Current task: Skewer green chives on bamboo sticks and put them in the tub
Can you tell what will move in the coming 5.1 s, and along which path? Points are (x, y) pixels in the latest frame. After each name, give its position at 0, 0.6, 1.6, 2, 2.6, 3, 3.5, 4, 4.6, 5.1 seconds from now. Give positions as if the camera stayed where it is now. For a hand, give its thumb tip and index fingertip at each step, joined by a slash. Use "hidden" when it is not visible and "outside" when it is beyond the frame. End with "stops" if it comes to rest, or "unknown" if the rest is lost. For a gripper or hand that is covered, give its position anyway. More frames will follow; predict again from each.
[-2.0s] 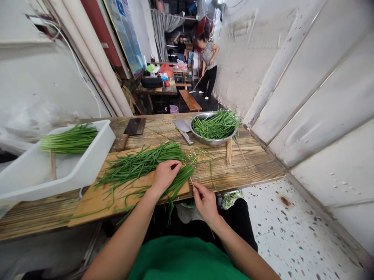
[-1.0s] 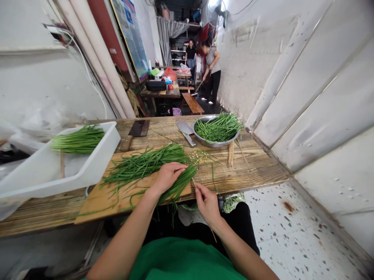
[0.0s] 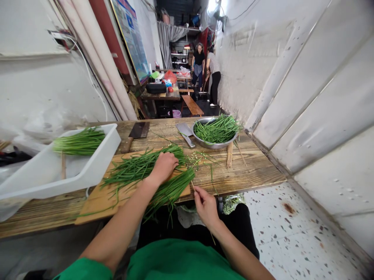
left hand: (179, 164)/(178, 165) (180, 164)/(181, 164) (178, 164)/(183, 163) (181, 162)/(183, 159) (182, 165)/(183, 166) (181, 166)/(184, 165) (181, 167)/(183, 168) stops

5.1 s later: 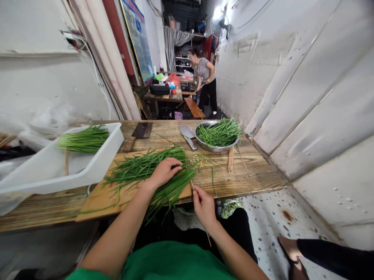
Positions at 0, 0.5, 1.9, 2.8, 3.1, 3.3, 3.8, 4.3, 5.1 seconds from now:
bamboo skewer threaded with green chives: (178, 184) (188, 183) (165, 183) (173, 188) (174, 188) (176, 193) (180, 190) stops
left hand: (182, 169)/(183, 168) (171, 168)/(177, 165) unknown
right hand: (196, 193)/(191, 186) (207, 196)/(205, 187) (186, 199)/(183, 191) (192, 200)/(186, 193) (192, 201)/(186, 194) (192, 201)/(185, 193) (197, 200)/(192, 198) (196, 197)/(189, 195) (193, 196)/(188, 189)

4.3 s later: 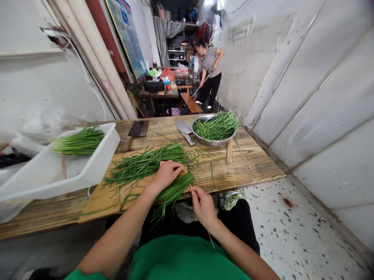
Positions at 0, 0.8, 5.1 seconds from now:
left hand: (183, 168)/(185, 169) (182, 168)/(184, 171) (164, 168)/(162, 168)
right hand: (195, 192)/(188, 191) (192, 192)/(187, 185) (189, 187)/(185, 183)

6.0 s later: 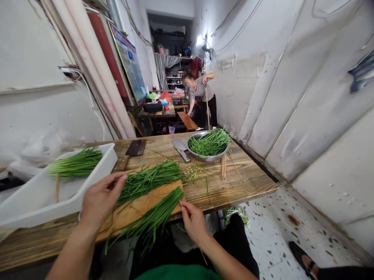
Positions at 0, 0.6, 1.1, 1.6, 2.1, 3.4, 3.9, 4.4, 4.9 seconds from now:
left hand: (125, 180)/(125, 176) (159, 188)/(162, 186) (170, 187)/(172, 189) (171, 186)/(173, 186) (170, 186)/(172, 186) (170, 187)/(172, 186) (169, 189)/(173, 187) (169, 187)/(171, 186) (176, 179)/(175, 180)

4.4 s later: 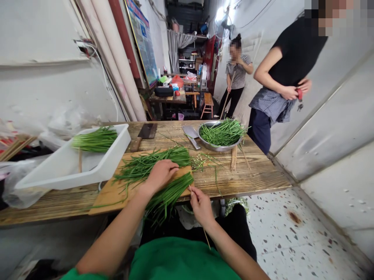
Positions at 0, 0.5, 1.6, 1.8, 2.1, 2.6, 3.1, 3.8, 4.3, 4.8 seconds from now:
left hand: (179, 170)/(181, 169) (186, 164)/(185, 164) (182, 168)/(184, 168) (183, 167)/(185, 167) (183, 169)/(185, 167) (183, 170)/(184, 168) (182, 170)/(184, 168) (182, 170)/(184, 168) (182, 170)/(185, 166) (180, 174)/(185, 168)

